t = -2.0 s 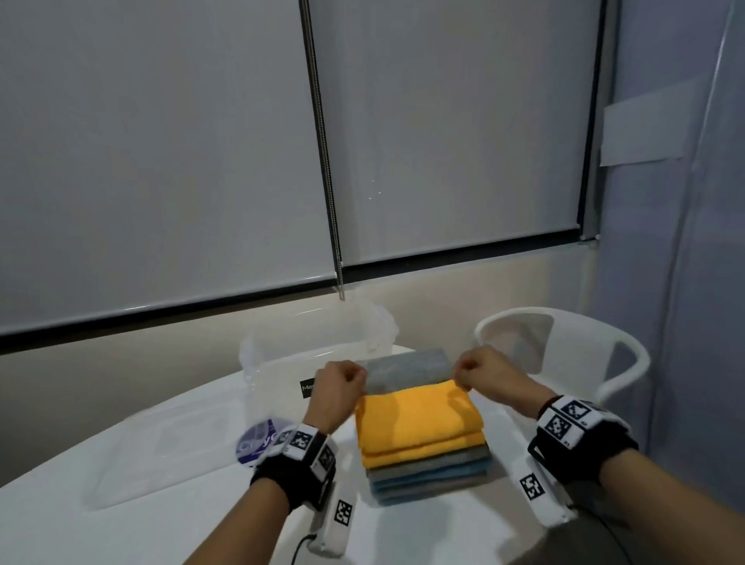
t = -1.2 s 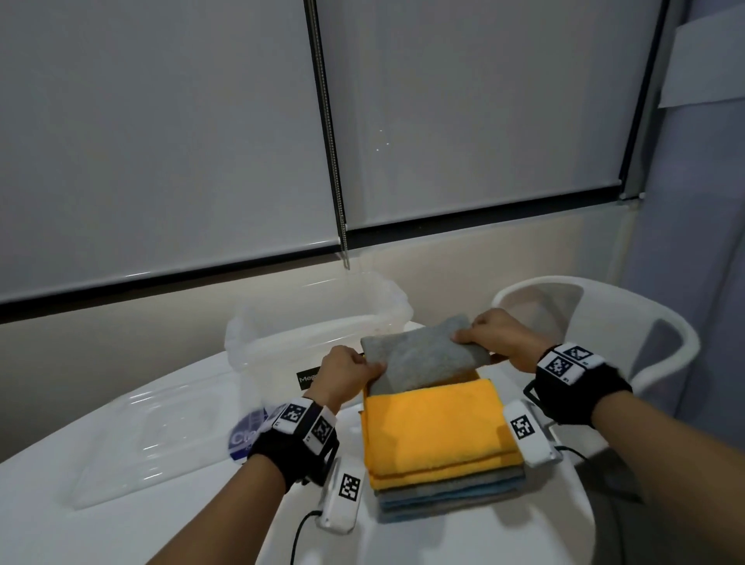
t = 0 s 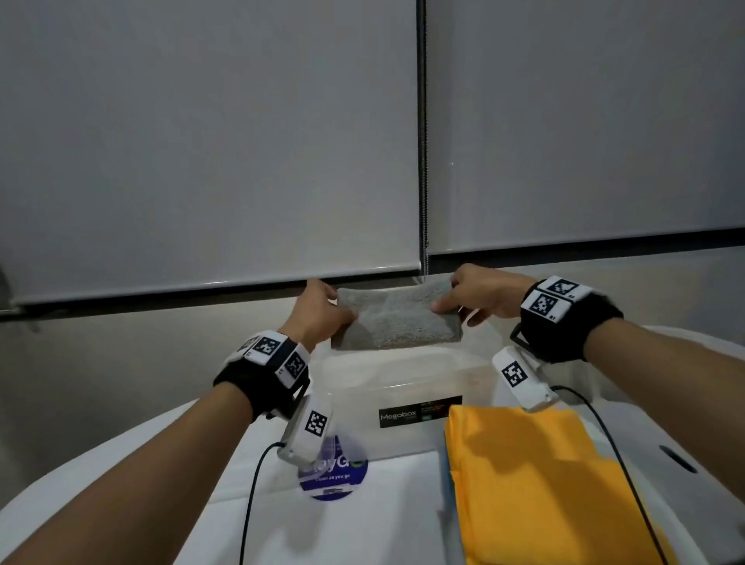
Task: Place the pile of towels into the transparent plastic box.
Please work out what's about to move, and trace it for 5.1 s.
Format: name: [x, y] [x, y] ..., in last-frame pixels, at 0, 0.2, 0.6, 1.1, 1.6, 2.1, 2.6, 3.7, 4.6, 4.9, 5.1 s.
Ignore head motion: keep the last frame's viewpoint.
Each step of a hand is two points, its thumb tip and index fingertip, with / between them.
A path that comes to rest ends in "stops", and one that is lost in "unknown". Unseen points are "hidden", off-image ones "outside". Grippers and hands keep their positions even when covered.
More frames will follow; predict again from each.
gray folded towel: [396, 317] [385, 335] [385, 364] [381, 383] [381, 383] [398, 378] hidden hidden hidden hidden hidden
yellow folded towel: [518, 431] [518, 431] [518, 431] [518, 431] [518, 431] [518, 431] [518, 431] [434, 284] [394, 357] [395, 415] [408, 434]
left hand: [357, 315]/[336, 298] [344, 332]/[338, 322] [344, 364]/[342, 344] [359, 361]/[350, 352] [369, 378]/[370, 377] [416, 318]/[408, 325] [503, 426]/[497, 422] [430, 286]/[419, 276] [359, 363]/[353, 330] [360, 380]/[353, 368] [375, 375]/[366, 364]
right hand: [433, 309]/[440, 308] [424, 325]/[426, 324] [417, 350]/[433, 345] [405, 355]/[418, 352] [400, 368]/[403, 374] [428, 317]/[434, 322] [558, 415]/[576, 402] [472, 257]/[460, 254] [419, 355]/[431, 346] [414, 381]/[439, 374] [416, 374]/[438, 369]

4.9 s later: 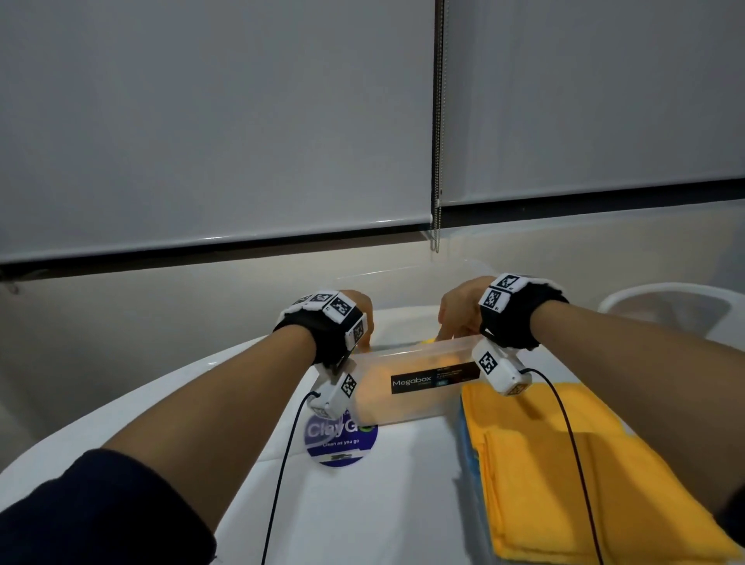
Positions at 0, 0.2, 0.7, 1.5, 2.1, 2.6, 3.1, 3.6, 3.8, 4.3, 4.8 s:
yellow folded towel: [410, 384] [427, 408] stops
yellow folded towel: [594, 492] [594, 492] [594, 492] [585, 471] [591, 411] [542, 321] [457, 261] [449, 251] [520, 306] [595, 354] [580, 442]
left hand: [368, 345]/[361, 332] [385, 339]/[375, 328] [482, 299]/[473, 308] [572, 470]/[549, 418] [634, 432]/[589, 391] [512, 314]/[490, 294] [373, 271]/[368, 310] [393, 268]/[407, 275] [450, 314]/[449, 299] [539, 376]/[539, 357] [520, 421]/[502, 419]
right hand: [429, 346]/[456, 338] [431, 339]/[454, 333] [518, 289]/[531, 304] [633, 473]/[644, 448] [644, 391]/[620, 350] [596, 274]/[576, 274] [475, 213]/[466, 209] [508, 223]/[476, 209] [569, 256]/[536, 246] [679, 368]/[666, 348] [656, 438]/[634, 429]

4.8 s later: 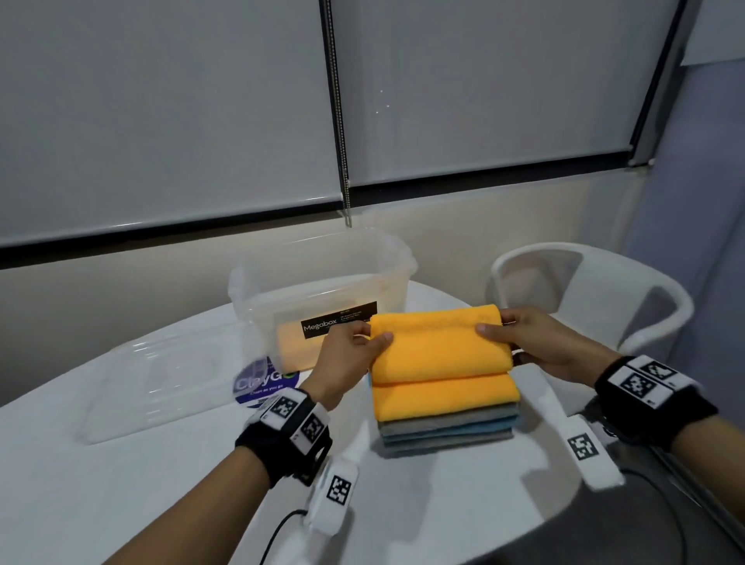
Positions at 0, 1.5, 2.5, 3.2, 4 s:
yellow folded towel: [440, 345] [324, 215] [329, 323] [336, 319] hidden
left hand: [390, 330]/[383, 335] [269, 221]/[264, 211] [276, 298]/[275, 303] [298, 316]/[291, 315] [402, 332]/[392, 339]
right hand: [477, 326]/[471, 327] [352, 196]/[359, 182] [353, 289]/[359, 283] [358, 291]/[358, 295] [458, 336]/[465, 335]

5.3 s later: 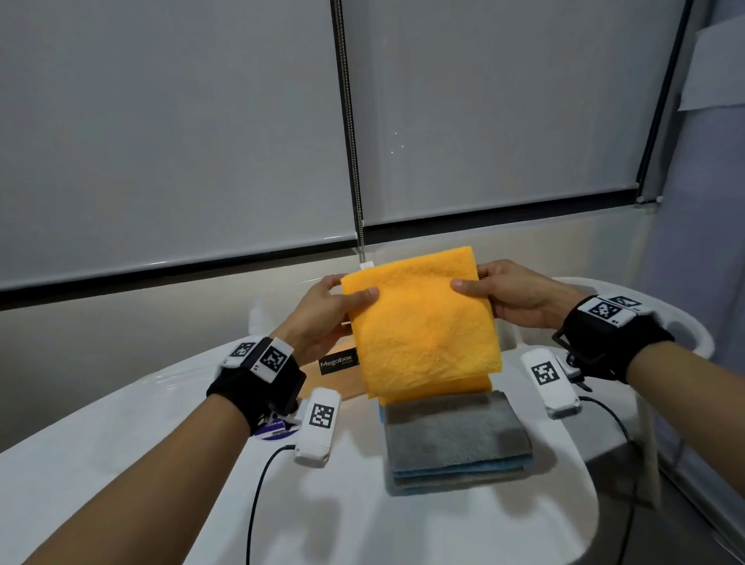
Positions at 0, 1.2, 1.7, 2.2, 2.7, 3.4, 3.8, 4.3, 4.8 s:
yellow folded towel with white tag: [423, 323] [440, 395] [392, 294] [332, 294] [330, 321] [338, 344] stops
left hand: [377, 294]/[361, 282] [407, 399]/[388, 378] [350, 317]/[356, 316] [294, 298]/[285, 281] [294, 306]/[290, 303] [377, 285]/[363, 292] [428, 411]/[426, 407] [431, 436]/[409, 415] [427, 420]/[415, 412]
right hand: [454, 285]/[446, 289] [466, 386]/[470, 374] [413, 271]/[402, 257] [363, 278]/[362, 268] [349, 305]/[364, 301] [381, 288]/[389, 293] [485, 402]/[489, 399] [483, 423]/[510, 413] [489, 401]/[511, 399]

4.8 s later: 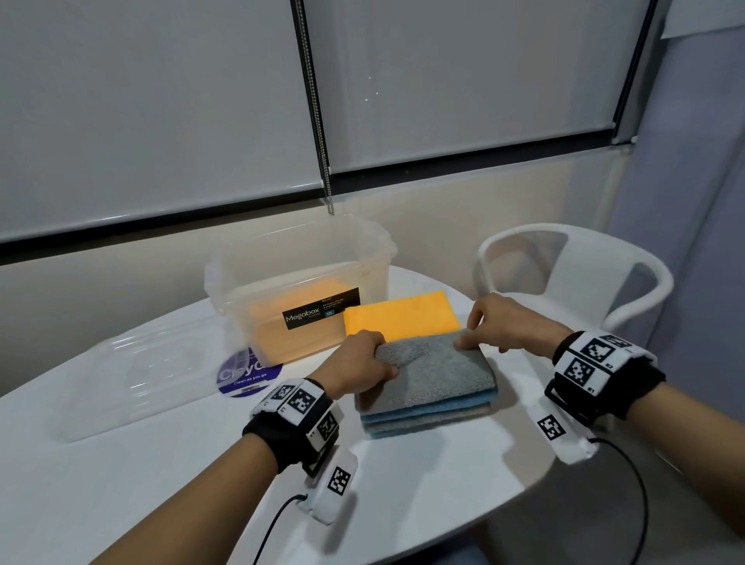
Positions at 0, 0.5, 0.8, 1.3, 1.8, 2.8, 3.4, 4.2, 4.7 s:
gray folded towel: [427, 373] [417, 362] [418, 366] [413, 354] [383, 279] [289, 260] [301, 287] [294, 295] [289, 301]
left hand: [396, 367]/[385, 360] [385, 361]/[376, 357] [398, 374]/[387, 363] [392, 376]/[385, 347] [342, 330]/[349, 308] [256, 251]/[242, 235] [284, 286]/[266, 295] [348, 251]/[341, 266] [380, 335]/[365, 327]
right hand: [458, 345]/[480, 342] [451, 340]/[476, 350] [452, 351]/[474, 339] [445, 336]/[443, 295] [430, 239]/[413, 194] [319, 237]/[320, 231] [315, 275]/[325, 280] [351, 246]/[365, 259] [435, 312]/[456, 312]

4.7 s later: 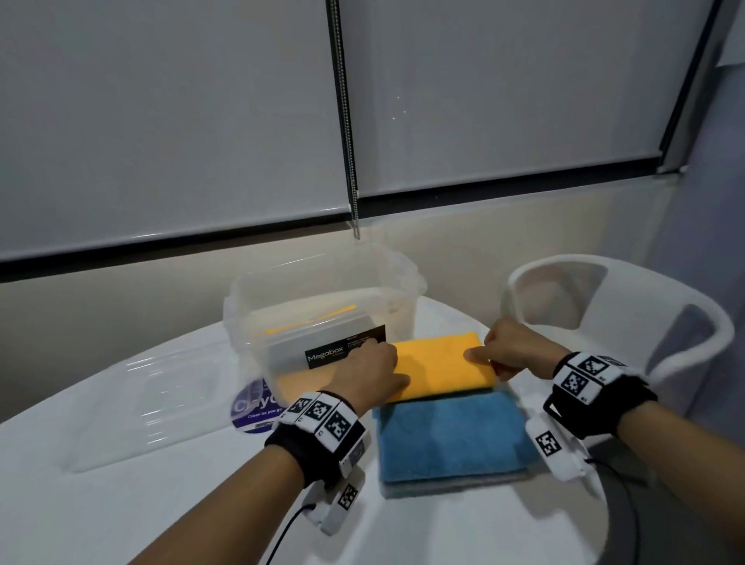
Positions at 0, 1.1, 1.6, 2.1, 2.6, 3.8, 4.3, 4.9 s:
yellow folded towel: [440, 365] [449, 263] [351, 230] [302, 271] [308, 304] [308, 314] stops
gray folded towel: hidden [430, 372] [430, 372] [430, 372] [430, 372] [430, 372] [448, 369] [440, 363]
left hand: [406, 379]/[389, 368] [396, 289]/[402, 293] [301, 242]/[294, 235] [256, 276]/[256, 269] [282, 315]/[265, 314] [398, 310]/[393, 320] [411, 388]/[394, 393] [413, 386]/[404, 393]
right hand: [466, 356]/[489, 358] [478, 248]/[475, 242] [401, 223]/[394, 210] [337, 265]/[345, 255] [339, 306]/[346, 301] [435, 315]/[440, 318] [468, 367]/[486, 368] [443, 351]/[459, 349]

